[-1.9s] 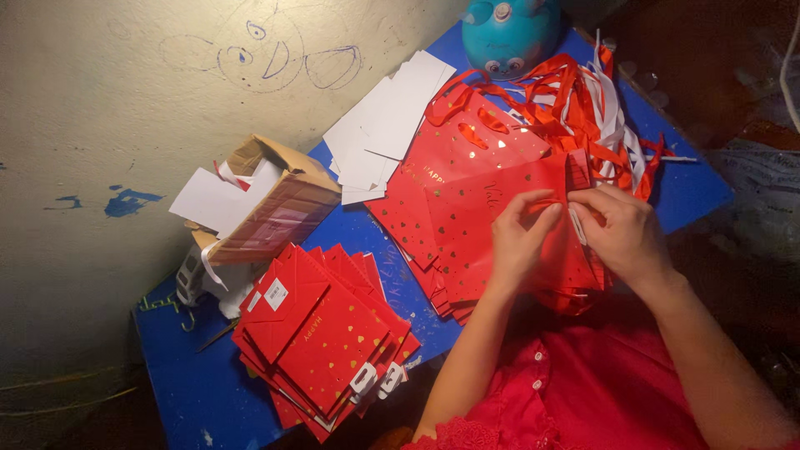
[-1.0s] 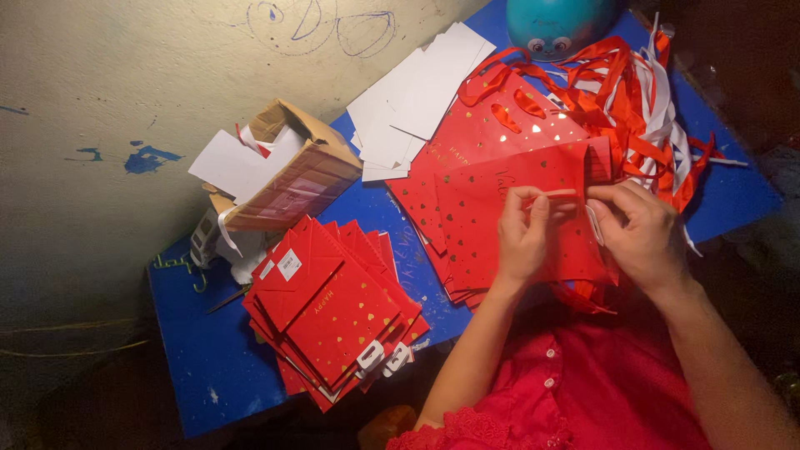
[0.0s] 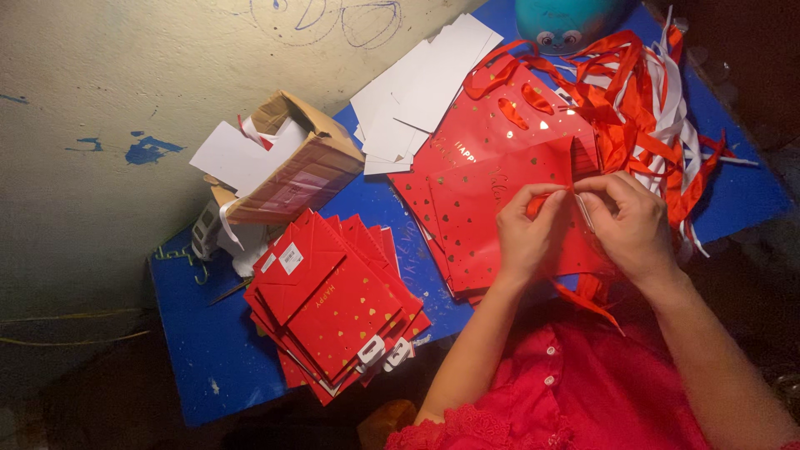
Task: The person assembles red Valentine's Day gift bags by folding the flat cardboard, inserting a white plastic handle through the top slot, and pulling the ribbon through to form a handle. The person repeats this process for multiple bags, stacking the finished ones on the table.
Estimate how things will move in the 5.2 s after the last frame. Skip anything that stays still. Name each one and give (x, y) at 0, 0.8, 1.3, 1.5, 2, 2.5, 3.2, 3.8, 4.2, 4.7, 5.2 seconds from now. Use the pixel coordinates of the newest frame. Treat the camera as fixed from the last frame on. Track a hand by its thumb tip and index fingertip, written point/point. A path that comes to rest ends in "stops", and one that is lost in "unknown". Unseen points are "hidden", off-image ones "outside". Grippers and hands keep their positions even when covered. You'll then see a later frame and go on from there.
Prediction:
stack of flat red gift bags: (481, 254) (481, 254) (481, 254) (481, 254) (530, 229) (524, 214) (515, 239) stops
red ribbon handle: (540, 202) (535, 199) (569, 193) (628, 152) hidden hidden hidden hidden hidden hidden hidden
red ribbon handle: hidden hidden hidden hidden hidden hidden (555, 185) (551, 195) (551, 200) (535, 206) (511, 222)
left hand: (559, 193)/(559, 186) (543, 192)/(546, 189) (565, 133)/(577, 117) (606, 72)/(598, 39) (543, 184)/(530, 144) (482, 213)/(497, 191) (574, 205)/(555, 198) (555, 200)/(552, 201) (549, 204)/(549, 204) (538, 206)/(534, 208) (503, 214)/(503, 218)
right hand: (586, 195)/(583, 184) (610, 177)/(608, 170) (582, 244)/(567, 226) (660, 221)/(654, 194) (661, 208)/(669, 185) (672, 202)/(674, 186) (588, 205)/(582, 192) (568, 216)/(569, 198) (580, 205)/(577, 180) (548, 202)/(544, 177) (520, 216)/(528, 216)

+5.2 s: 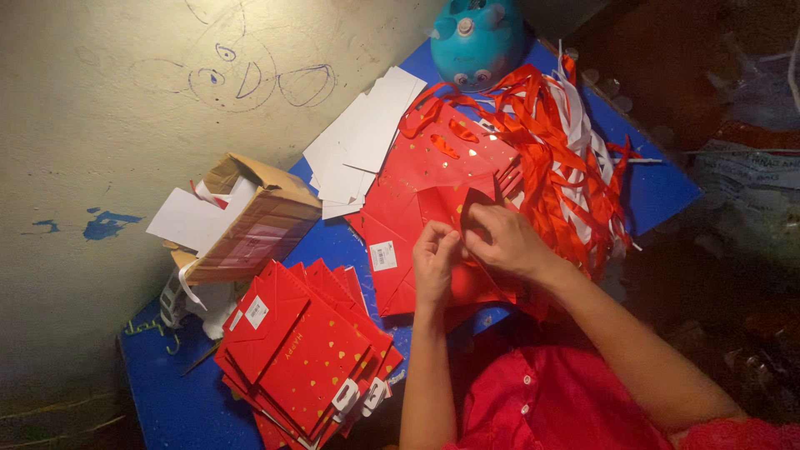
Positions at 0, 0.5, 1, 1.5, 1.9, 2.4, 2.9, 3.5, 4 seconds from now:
red ribbon handle: (460, 240) (463, 238) (464, 237) (462, 234) (459, 237) (466, 234) (464, 229) (465, 229) (459, 215)
left hand: (453, 234)/(454, 238) (447, 238)/(445, 243) (462, 237)/(458, 242) (452, 240)/(449, 247) (452, 236)/(446, 237) (473, 222)/(473, 216) (457, 224)/(458, 226) (462, 223)/(460, 224) (463, 223)/(453, 215)
right hand: (465, 233)/(473, 232) (493, 228)/(490, 214) (478, 228)/(478, 218) (488, 222)/(485, 214) (489, 221)/(487, 214) (491, 218)/(486, 206) (484, 221)/(483, 212) stops

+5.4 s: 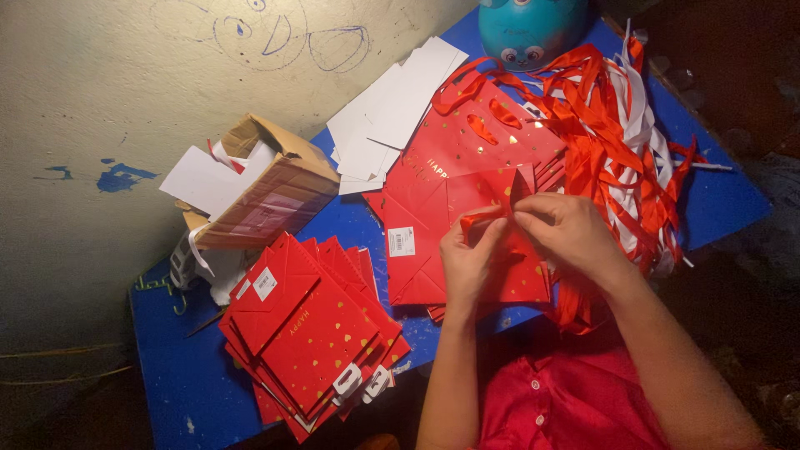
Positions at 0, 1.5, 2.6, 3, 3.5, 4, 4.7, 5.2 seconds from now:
red gift bag with gold hearts and barcode: (465, 238) (466, 236) (481, 226) (478, 214) (468, 220) (467, 233) stops
red ribbon handle: (478, 219) (459, 222) (426, 230) (425, 227) (417, 232) (423, 238) (438, 238) (438, 239)
left hand: (499, 224)/(497, 212) (495, 208)/(500, 202) (423, 218)/(389, 203) (540, 264)/(528, 247) (540, 282)/(505, 248) (513, 253)/(509, 240) (525, 257)/(513, 245) (523, 265)/(509, 251)
right hand: (520, 218)/(519, 208) (526, 212)/(525, 202) (557, 187)/(552, 178) (575, 218)/(571, 212) (547, 261)/(537, 234) (547, 252)/(538, 239) (551, 258)/(541, 240) (548, 246)/(544, 237)

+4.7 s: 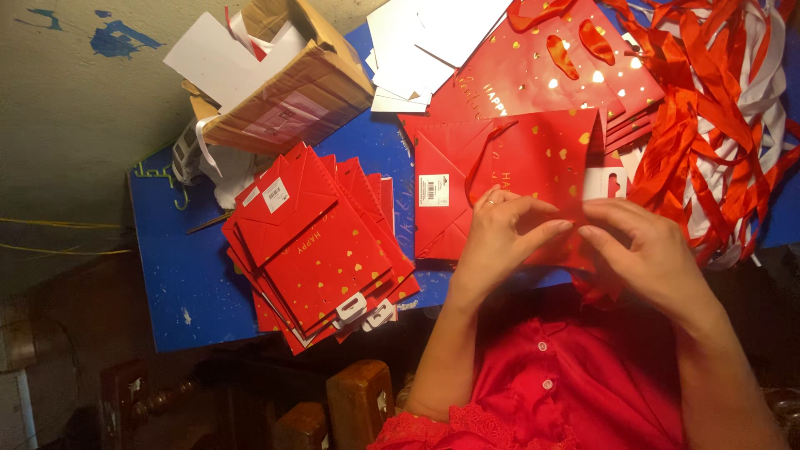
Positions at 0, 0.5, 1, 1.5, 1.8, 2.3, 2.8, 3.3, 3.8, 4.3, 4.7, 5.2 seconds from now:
red ribbon handle: (472, 188) (471, 188) (473, 189) (466, 200) (469, 202) (447, 204) (486, 202) (551, 235) (698, 132) hidden hidden hidden
left hand: (564, 226)/(552, 210) (558, 234)/(545, 215) (554, 234)/(548, 218) (550, 223)/(547, 219) (546, 225)/(543, 221) (403, 193)/(408, 185) (490, 208)/(496, 203) (534, 241)/(539, 235) (492, 184)/(486, 156) (516, 224)/(447, 168) (505, 220)/(450, 169) (499, 217)/(457, 169)
right hand: (590, 232)/(583, 210) (589, 218)/(587, 208) (587, 229)/(579, 218) (589, 229)/(579, 209) (600, 206)/(595, 203) (571, 215)/(585, 177) (583, 209)/(593, 172) (577, 245)/(562, 241) (695, 176)/(720, 126) (570, 199)/(569, 166) (509, 185)/(505, 167) (514, 179)/(512, 168)

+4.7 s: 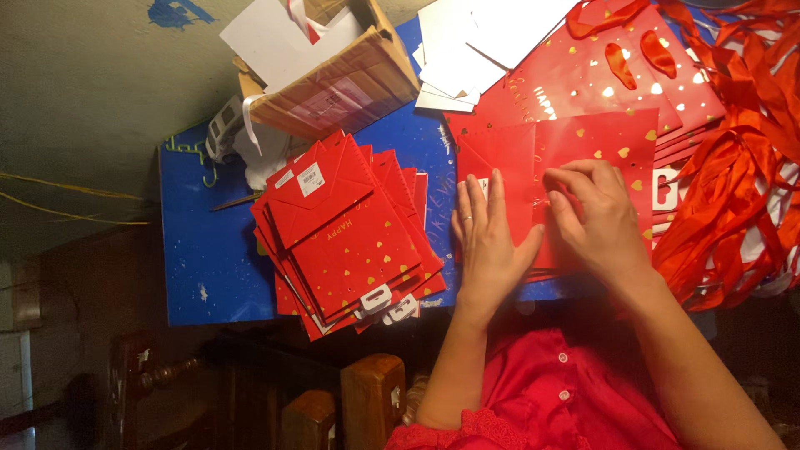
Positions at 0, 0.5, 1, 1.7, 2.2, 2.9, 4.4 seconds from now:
left hand: (542, 230)/(491, 171) (536, 226)/(497, 172) (537, 226)/(510, 166) (537, 230)/(513, 177) (655, 291)/(658, 227) (618, 280)/(619, 222) (620, 274)/(619, 217)
right hand: (555, 193)/(553, 173) (560, 187)/(559, 176) (533, 190)/(547, 184) (547, 209)/(550, 201) outside (734, 176)/(746, 156) outside

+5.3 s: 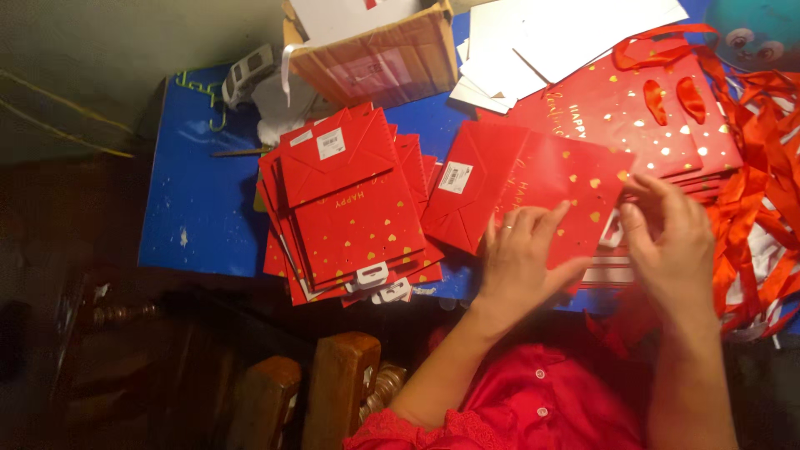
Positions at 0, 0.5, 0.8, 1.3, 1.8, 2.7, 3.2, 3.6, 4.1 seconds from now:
red gift bag with gold hearts and barcode: (525, 200) (511, 194) (536, 173) (533, 157) (537, 172) (536, 202) (553, 223) (548, 228) (556, 215)
left hand: (586, 267)/(562, 203) (556, 235)/(548, 229) (528, 200)/(517, 206) (442, 109)/(431, 119) (443, 132)/(435, 133) (443, 233)/(449, 227) (480, 215)/(450, 175) (495, 219)/(448, 168) (483, 203)/(458, 163)
right hand: (627, 203)/(642, 172) (597, 234)/(579, 234) (539, 240)/(553, 236) (508, 181)/(514, 161) (489, 168)/(473, 143) (671, 176)/(650, 171) (615, 194)/(642, 141) (616, 207)/(644, 163) (646, 226)/(667, 176)

